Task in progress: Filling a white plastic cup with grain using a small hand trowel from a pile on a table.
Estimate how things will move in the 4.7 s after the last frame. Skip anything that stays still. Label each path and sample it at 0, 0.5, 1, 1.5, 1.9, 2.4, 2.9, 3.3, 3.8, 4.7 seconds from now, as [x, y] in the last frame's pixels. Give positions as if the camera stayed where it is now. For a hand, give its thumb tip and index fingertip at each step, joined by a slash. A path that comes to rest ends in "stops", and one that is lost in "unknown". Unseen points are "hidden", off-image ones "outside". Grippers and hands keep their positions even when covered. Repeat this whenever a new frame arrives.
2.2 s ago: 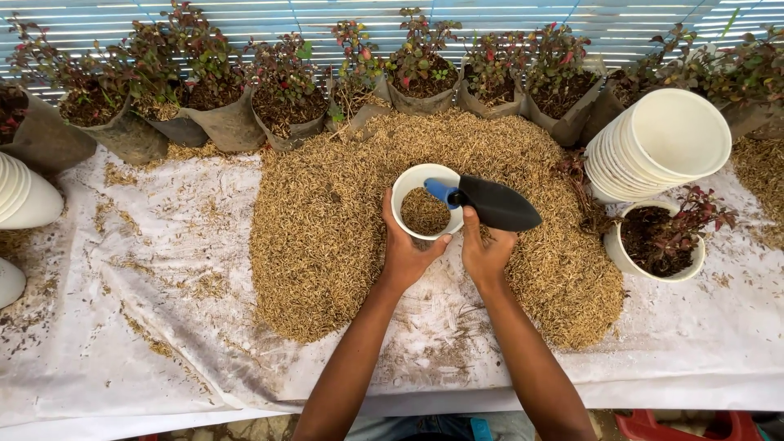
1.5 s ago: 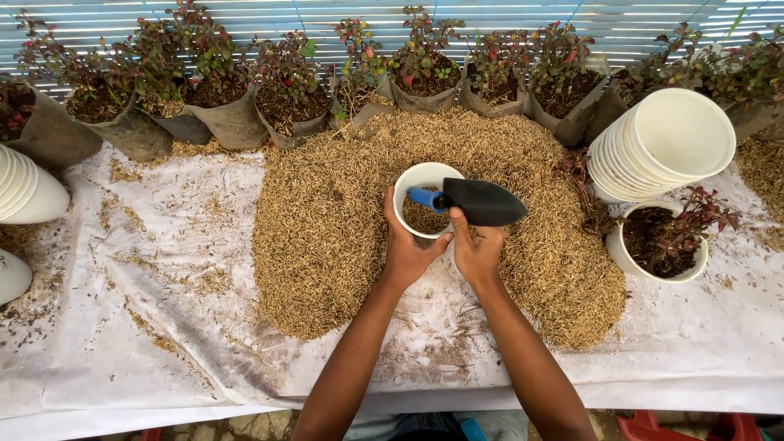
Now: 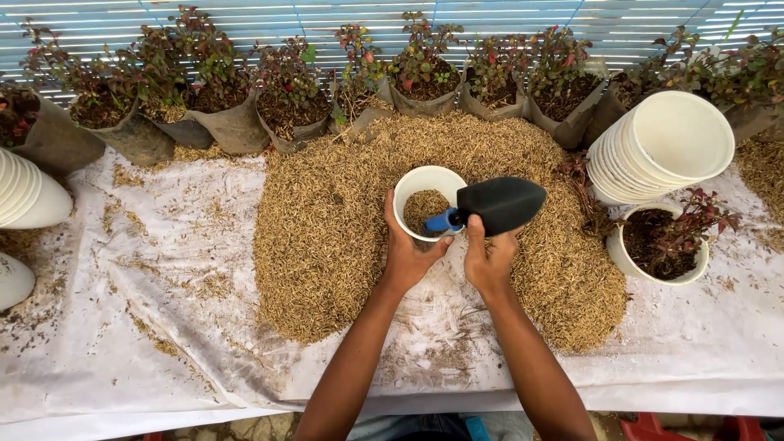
black hand trowel with blue handle: [483, 209] [488, 207] [491, 207] [478, 202] [470, 202] [462, 208] [476, 212] [486, 206] [481, 206] [490, 211]
right hand: [474, 222]/[467, 213] [476, 216]/[475, 206] [481, 214]/[482, 201] [466, 214]/[469, 204] [457, 214]/[460, 205] [450, 219]/[447, 217] [467, 220]/[460, 216] [479, 217]/[474, 207] stops

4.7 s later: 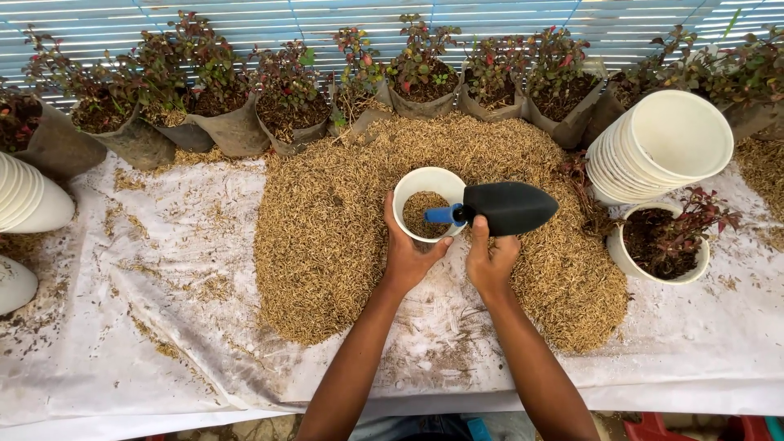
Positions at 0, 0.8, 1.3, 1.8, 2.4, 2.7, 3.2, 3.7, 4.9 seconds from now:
black hand trowel with blue handle: [489, 211] [470, 207] [473, 203] [473, 207] [468, 210] [461, 208] [475, 205] stops
right hand: [478, 222]/[471, 213] [464, 220]/[457, 212] [463, 222]/[460, 212] [462, 220]/[462, 210] [461, 224]/[455, 218] [450, 223]/[448, 216] [466, 220]/[465, 211] stops

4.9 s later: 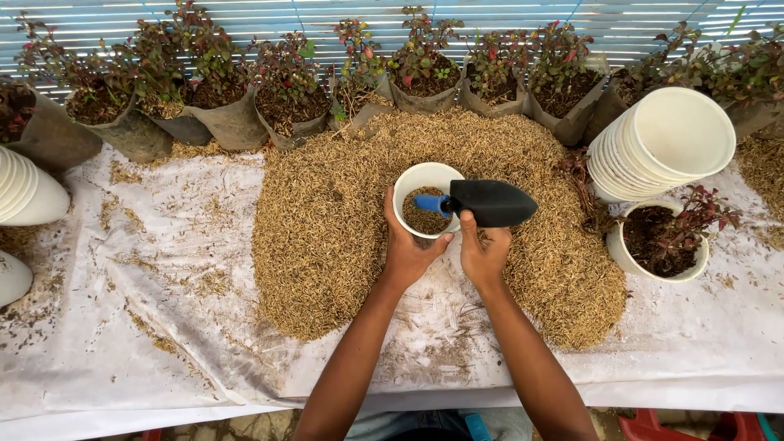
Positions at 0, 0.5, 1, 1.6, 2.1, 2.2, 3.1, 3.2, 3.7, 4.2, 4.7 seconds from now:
right hand: [465, 219]/[463, 210] [468, 215]/[470, 204] [474, 214]/[474, 204] [474, 212]/[474, 200] [478, 216]/[476, 204] [479, 216]/[473, 208] [460, 217]/[454, 218] [455, 215]/[449, 224] [444, 216]/[442, 219] [451, 213]/[451, 209] [462, 213]/[461, 207]

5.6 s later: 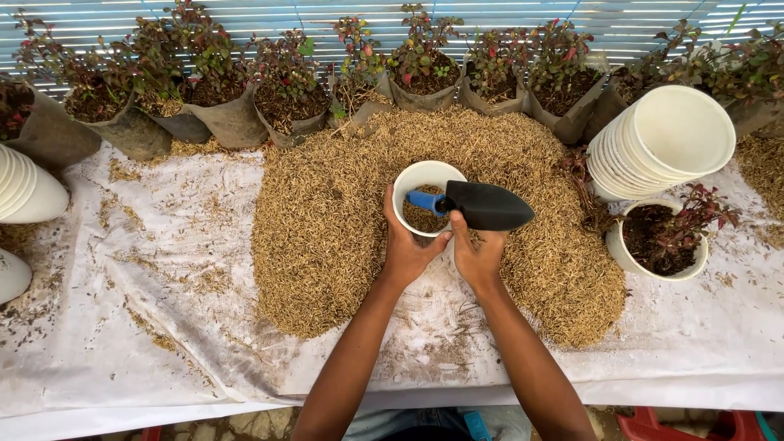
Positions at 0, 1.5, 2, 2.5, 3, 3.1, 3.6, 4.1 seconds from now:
black hand trowel with blue handle: [468, 205] [481, 205] [469, 205] [459, 208] [476, 203] [474, 201] [484, 203] [487, 201]
right hand: [450, 216]/[448, 212] [466, 216]/[465, 206] [453, 216]/[456, 207] [449, 208]/[441, 224] [459, 212]/[462, 201] [458, 211]/[463, 200] [468, 213]/[472, 203] [469, 212]/[473, 198]

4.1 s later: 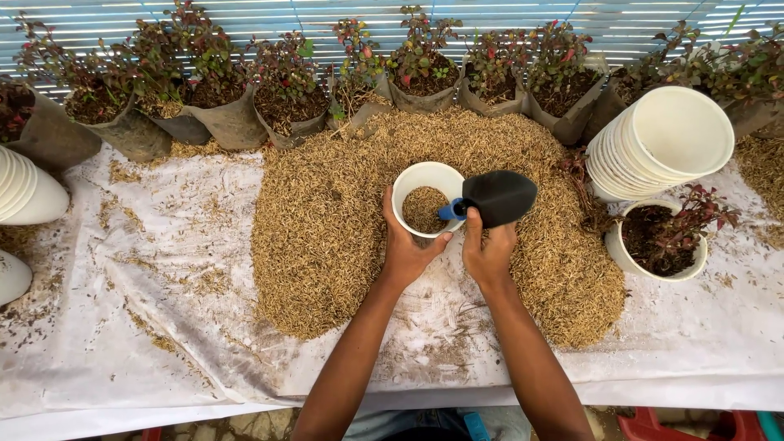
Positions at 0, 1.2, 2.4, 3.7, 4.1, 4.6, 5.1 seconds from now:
black hand trowel with blue handle: [486, 202] [465, 207] [474, 204] [478, 209] [470, 206] [479, 204] [471, 207]
right hand: [468, 213]/[472, 200] [455, 222]/[451, 212] [459, 215]/[463, 206] [464, 219]/[466, 207] [456, 216]/[458, 206] [461, 216]/[464, 208] [453, 218]/[456, 210]

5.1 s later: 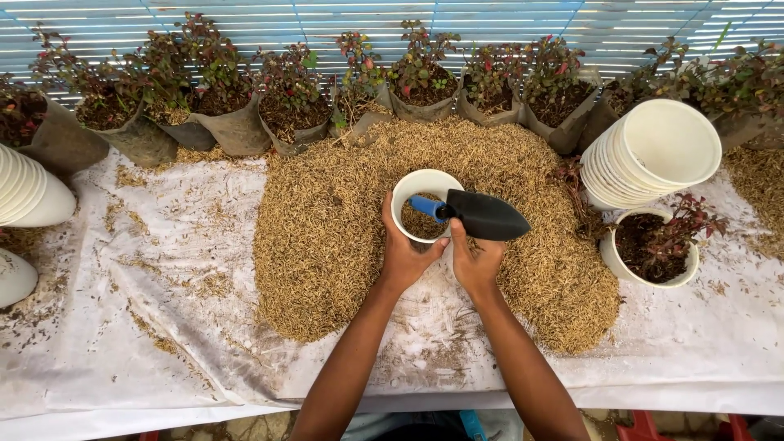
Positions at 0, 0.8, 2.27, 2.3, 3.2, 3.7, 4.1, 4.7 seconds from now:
right hand: [450, 224]/[453, 216] [445, 226]/[444, 224] [467, 222]/[468, 211] [465, 222]/[466, 211] [456, 222]/[455, 216] [446, 226]/[446, 220] [448, 224]/[447, 217] [464, 222]/[460, 215]

